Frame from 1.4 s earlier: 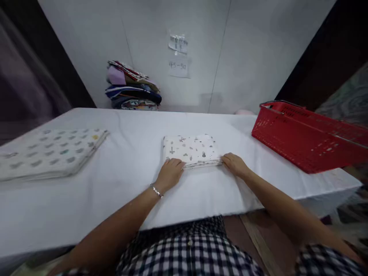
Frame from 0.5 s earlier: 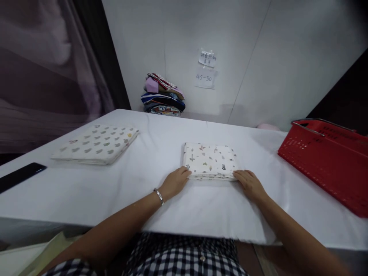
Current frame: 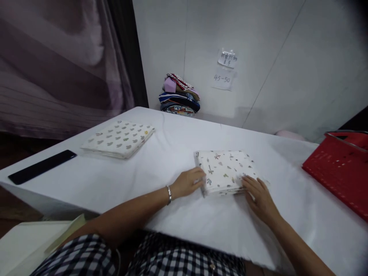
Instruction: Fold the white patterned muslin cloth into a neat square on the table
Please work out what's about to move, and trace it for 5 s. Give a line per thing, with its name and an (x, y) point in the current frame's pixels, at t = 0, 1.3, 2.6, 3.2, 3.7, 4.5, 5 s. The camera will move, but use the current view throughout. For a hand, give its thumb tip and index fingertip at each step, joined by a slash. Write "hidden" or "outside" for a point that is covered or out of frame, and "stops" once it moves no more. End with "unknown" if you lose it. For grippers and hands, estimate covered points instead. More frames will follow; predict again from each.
folded white muslin cloth with small animal prints: (227, 171) (228, 169) (218, 154) (215, 156) stops
left hand: (203, 181)/(207, 177) (202, 154)/(199, 151) (207, 144)/(206, 140) (185, 169)/(198, 166) (204, 173)/(205, 172) (207, 175)/(206, 172) (206, 172)/(206, 172)
right hand: (248, 192)/(241, 180) (210, 194)/(204, 179) (249, 166)/(246, 159) (240, 187)/(234, 177) (228, 177)/(222, 175) stops

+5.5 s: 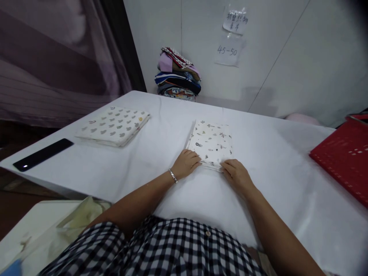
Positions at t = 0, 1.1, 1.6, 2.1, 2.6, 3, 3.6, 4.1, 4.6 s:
left hand: (201, 163)/(200, 162) (201, 163)/(201, 161) (200, 163)/(201, 161) (201, 164)/(201, 162) (202, 164)/(202, 162) (202, 164)/(202, 163) (202, 165)/(202, 163) (206, 165)/(206, 164) (186, 158)/(188, 158)
right hand: (224, 169)/(219, 165) (227, 167)/(221, 163) (232, 173)/(229, 163) (234, 172)/(231, 166) (235, 173)/(232, 164) (233, 171)/(231, 162) (234, 173)/(232, 164) (229, 170)/(224, 167) (224, 172)/(221, 165)

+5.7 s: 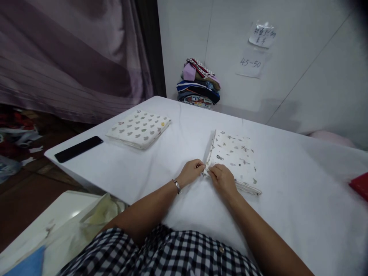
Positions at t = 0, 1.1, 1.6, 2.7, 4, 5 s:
left hand: (205, 166)/(203, 169) (205, 166)/(204, 170) (206, 168)/(204, 171) (207, 169)/(204, 171) (205, 169)/(210, 166) (215, 177)/(217, 173)
right hand: (209, 171)/(208, 172) (212, 169)/(209, 171) (211, 174)/(206, 174) (213, 150)/(213, 153) (214, 138)/(216, 133) (254, 168)/(259, 156)

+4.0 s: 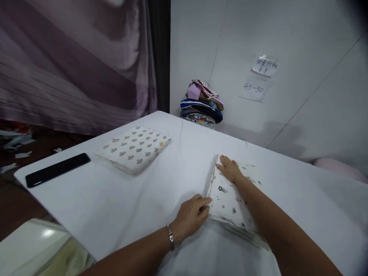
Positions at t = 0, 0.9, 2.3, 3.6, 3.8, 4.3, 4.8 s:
folded white muslin cloth with small animal prints: (236, 197) (243, 196) (260, 191) stops
left hand: (206, 208)/(213, 203) (219, 223)/(221, 215) (229, 198)/(231, 190) (235, 197)/(233, 197) (235, 200)/(234, 197) stops
right hand: (217, 165)/(219, 157) (267, 211)/(270, 192) (283, 227)/(272, 213) (275, 218)/(266, 212) (274, 221)/(265, 212) (276, 220)/(266, 213) (289, 229)/(282, 219)

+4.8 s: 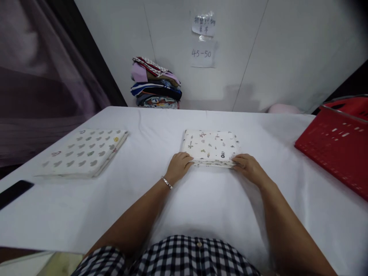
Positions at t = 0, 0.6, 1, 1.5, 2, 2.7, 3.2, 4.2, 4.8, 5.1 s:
left hand: (193, 162)/(193, 160) (192, 162)/(194, 159) (192, 162)/(194, 159) (192, 163)/(194, 159) (191, 163)/(193, 160) (199, 163)/(201, 162) (188, 166)/(192, 160) (189, 172)/(191, 169) (180, 169)/(194, 161) (185, 163)/(198, 160)
right hand: (234, 165)/(230, 161) (242, 162)/(236, 161) (242, 162)/(236, 161) (242, 167)/(237, 163) (242, 166)/(238, 164) (233, 164)/(228, 163) (235, 168)/(227, 161) (212, 168)/(207, 166) (246, 169)/(236, 159) (247, 165)/(235, 158)

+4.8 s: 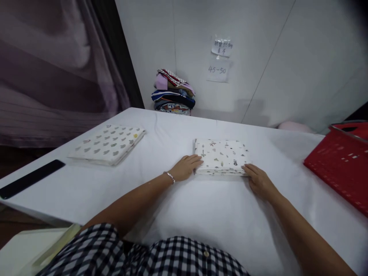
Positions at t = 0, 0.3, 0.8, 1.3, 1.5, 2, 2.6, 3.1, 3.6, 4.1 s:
folded white muslin cloth with small animal prints: (221, 157) (221, 156) (229, 162) (232, 182) (225, 182) (222, 183) (226, 172) (235, 169) (234, 162) (235, 163)
left hand: (189, 169)/(203, 163) (194, 164)/(206, 163) (198, 163)/(205, 159) (196, 158)/(197, 162) (194, 156)/(195, 162) (197, 156)/(192, 159) (205, 177)/(199, 178) (250, 213)/(247, 212) (200, 158)/(207, 157) (203, 160)/(205, 162)
right hand: (252, 178)/(243, 167) (253, 174)/(242, 166) (267, 174)/(258, 161) (257, 147)/(256, 136) (244, 153)/(242, 149) (244, 165)/(248, 155) (240, 153)/(243, 145) (250, 158)/(251, 146) (235, 177)/(231, 175) (240, 179)/(234, 177)

